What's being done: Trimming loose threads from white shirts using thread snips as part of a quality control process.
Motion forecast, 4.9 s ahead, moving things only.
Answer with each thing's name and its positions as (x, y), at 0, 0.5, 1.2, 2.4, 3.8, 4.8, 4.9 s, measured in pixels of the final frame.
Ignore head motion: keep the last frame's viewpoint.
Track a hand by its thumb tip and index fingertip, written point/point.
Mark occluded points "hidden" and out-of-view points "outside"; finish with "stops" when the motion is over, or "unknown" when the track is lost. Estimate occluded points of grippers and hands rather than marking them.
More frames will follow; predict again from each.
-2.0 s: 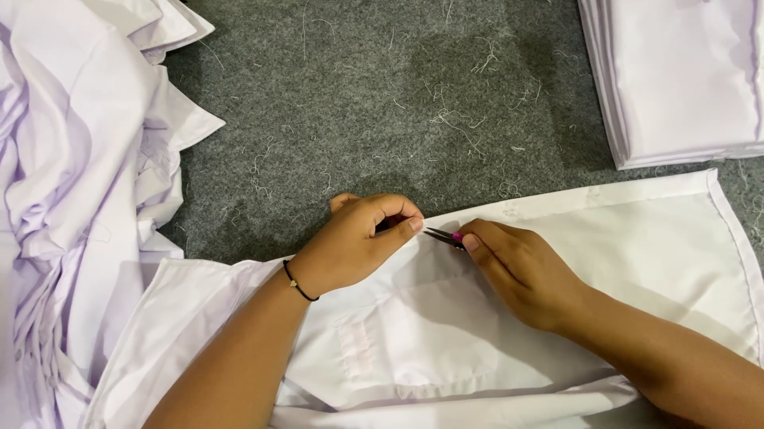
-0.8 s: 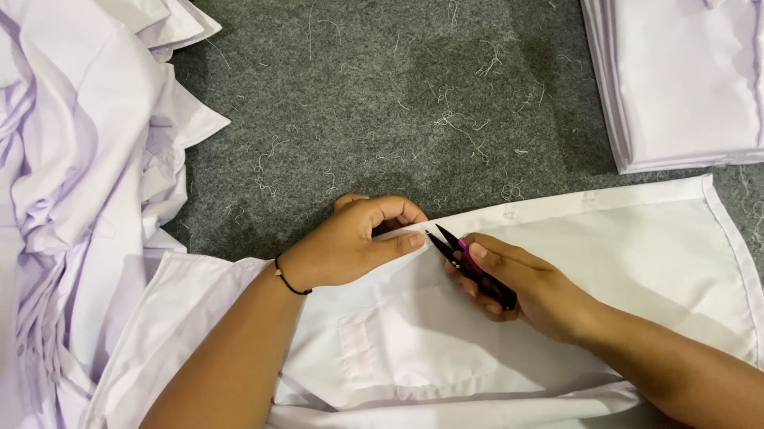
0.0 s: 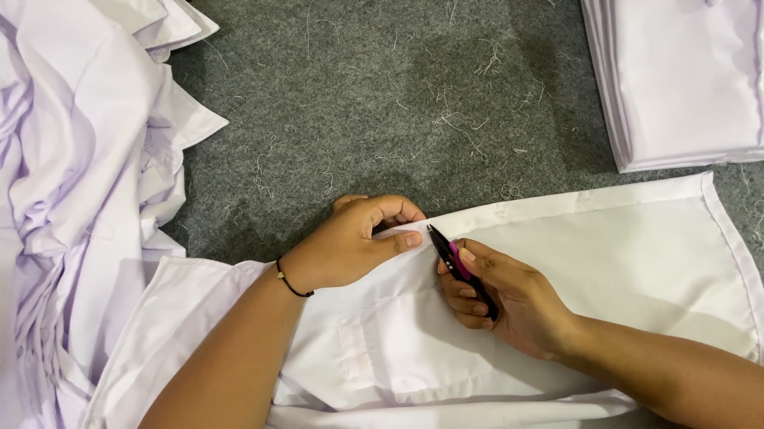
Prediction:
black and pink thread snips: (462, 269) (495, 223) (479, 223) (453, 228) (470, 218) (456, 227) (455, 227)
left hand: (423, 236)/(423, 235) (426, 242)/(429, 218) (413, 228)/(413, 226) (411, 217)/(415, 219) (391, 202)/(404, 192) (412, 220)/(414, 219) (412, 219)/(414, 218)
right hand: (463, 252)/(444, 274) (509, 213)/(474, 215) (491, 223)/(466, 223) (447, 232)/(444, 217) (461, 224)/(459, 200) (452, 233)/(446, 218) (452, 232)/(445, 217)

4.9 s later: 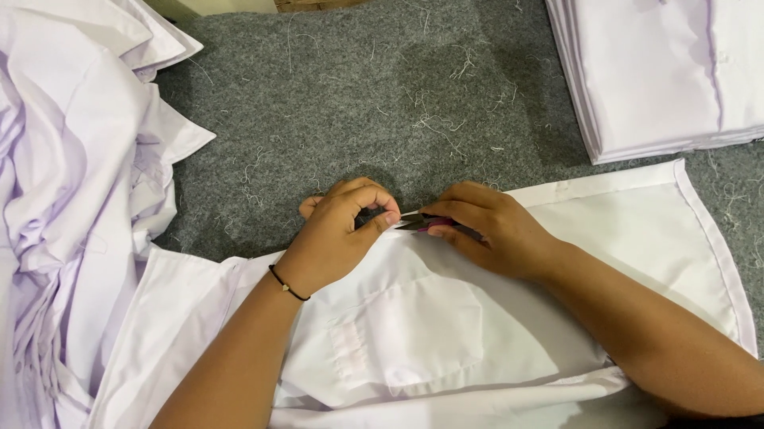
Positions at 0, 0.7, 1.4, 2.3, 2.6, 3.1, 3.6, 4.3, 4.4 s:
black and pink thread snips: (434, 223) (432, 223) (442, 211) (437, 222) (436, 223) (437, 223) (436, 219) (455, 193) (453, 193)
left hand: (394, 218)/(395, 216) (393, 212)/(395, 211) (388, 210)/(392, 207) (393, 218)/(396, 219) (396, 226)/(398, 221) (397, 219)/(397, 223) (386, 198)/(391, 202) (399, 239)/(404, 206) (399, 239)/(408, 206)
right hand: (431, 227)/(425, 214) (427, 229)/(424, 217) (435, 216)/(431, 199) (430, 229)/(423, 216) (426, 230)/(422, 217) (426, 226)/(423, 218) (424, 224)/(421, 213) (452, 193)/(441, 180) (452, 193)/(441, 182)

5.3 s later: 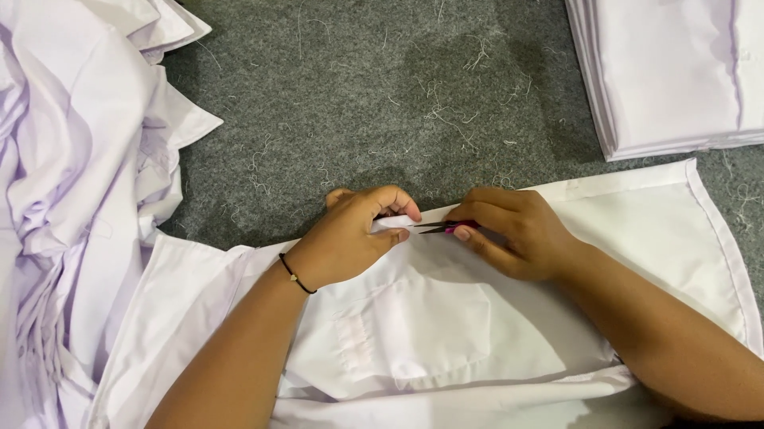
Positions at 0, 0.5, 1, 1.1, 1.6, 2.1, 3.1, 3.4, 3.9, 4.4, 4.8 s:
black and pink thread snips: (449, 226) (447, 226) (448, 224) (448, 224) (445, 224) (448, 230) (464, 260) (461, 259) (473, 242) (481, 214) (469, 209)
left hand: (403, 236)/(413, 220) (403, 235)/(417, 217) (404, 234)/(417, 216) (404, 235)/(417, 215) (406, 235)/(416, 215) (406, 231)/(414, 212) (415, 232)/(413, 193) (415, 232)/(410, 192) (414, 225)/(409, 199) (408, 223)/(409, 213) (399, 217)/(397, 222)
right hand: (454, 226)/(448, 224) (456, 223)/(454, 228) (461, 219)/(455, 231) (460, 220)/(454, 231) (461, 216)/(451, 229) (448, 235)/(446, 223) (464, 236)/(446, 274) (463, 238)/(444, 270) (479, 222)/(455, 248) (492, 200)/(460, 224) (482, 203)/(462, 227)

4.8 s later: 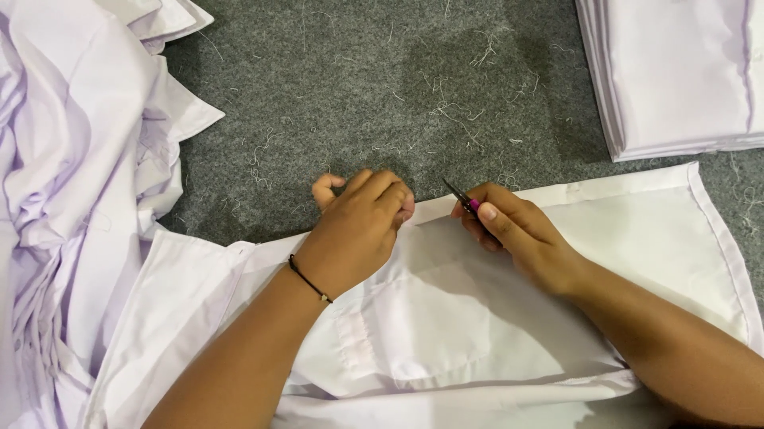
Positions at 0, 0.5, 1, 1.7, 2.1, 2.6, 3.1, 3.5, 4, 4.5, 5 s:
black and pink thread snips: (472, 207) (448, 217) (456, 214) (452, 221) (450, 221) (449, 221) (458, 212) (452, 212) (459, 209) (455, 211) (351, 257)
white shirt with chest pocket: (446, 310) (445, 311) (445, 310) (444, 312) (443, 312) (444, 312) (444, 313) (444, 314) (442, 318) (437, 330) (425, 349)
left hand: (400, 215)/(399, 219) (395, 197)/(396, 196) (405, 237)/(405, 211) (408, 232)/(410, 218) (406, 232)/(408, 216) (408, 232)/(410, 218) (407, 234)/(412, 217) (400, 233)/(406, 202) (340, 253)/(342, 239) (318, 256)/(323, 242) (319, 232)/(327, 239)
right hand: (485, 202)/(465, 226) (454, 218)/(444, 212) (457, 221)/(449, 202) (449, 229)/(443, 209) (447, 228)/(440, 211) (444, 227)/(438, 213) (449, 217)/(443, 206) (449, 219)/(441, 200) (452, 217)/(444, 198) (445, 219)/(440, 200) (364, 252)/(354, 270)

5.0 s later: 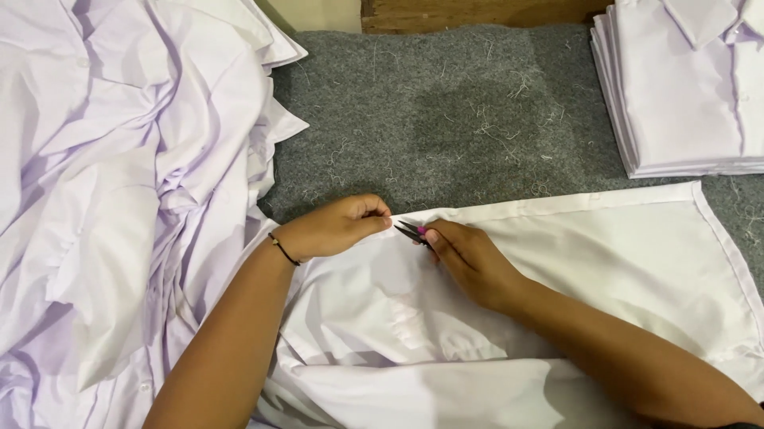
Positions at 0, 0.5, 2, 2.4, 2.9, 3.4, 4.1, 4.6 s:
black and pink thread snips: (420, 235) (412, 240) (414, 243) (412, 242) (420, 255) (422, 274) (428, 276) (428, 275)
left hand: (392, 215)/(394, 225) (387, 221)/(390, 233) (389, 225)/(389, 228) (388, 223)/(390, 226) (387, 224)/(391, 223) (388, 241)/(381, 216) (394, 246)/(387, 221) (397, 248)/(390, 223)
right hand: (432, 230)/(420, 247) (428, 234)/(416, 246) (428, 236)/(421, 257) (427, 236)/(415, 256) (428, 243)/(410, 262) (427, 256)/(399, 278) (429, 250)/(416, 289) (427, 251)/(421, 287)

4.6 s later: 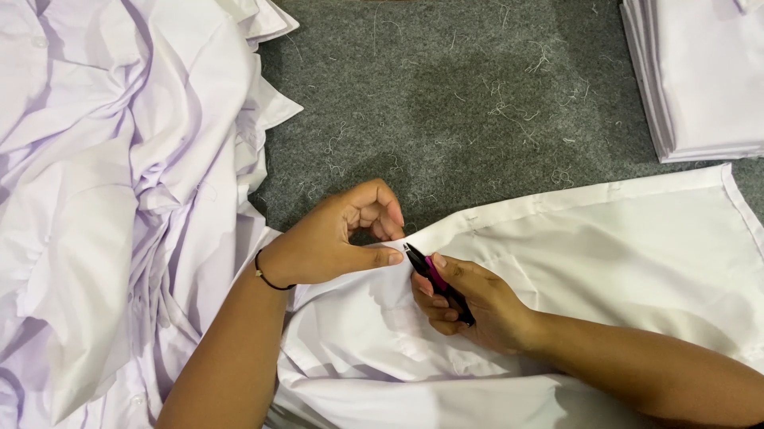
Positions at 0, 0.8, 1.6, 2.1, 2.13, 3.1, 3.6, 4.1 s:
black and pink thread snips: (438, 282) (462, 232) (450, 218) (442, 224) (443, 224) (421, 214) (421, 214) (415, 221)
left hand: (403, 256)/(395, 228) (390, 234)/(392, 223) (377, 216)/(382, 218) (379, 228)/(383, 221) (379, 227)/(382, 221) (378, 228)/(378, 227) (373, 214)/(373, 213) (372, 211)/(376, 207)
right hand: (436, 256)/(430, 295) (465, 208)/(446, 246) (461, 212)/(455, 237) (435, 237)/(434, 212) (435, 237)/(436, 214) (416, 234)/(421, 214) (418, 229)/(414, 208) (411, 232)/(411, 213)

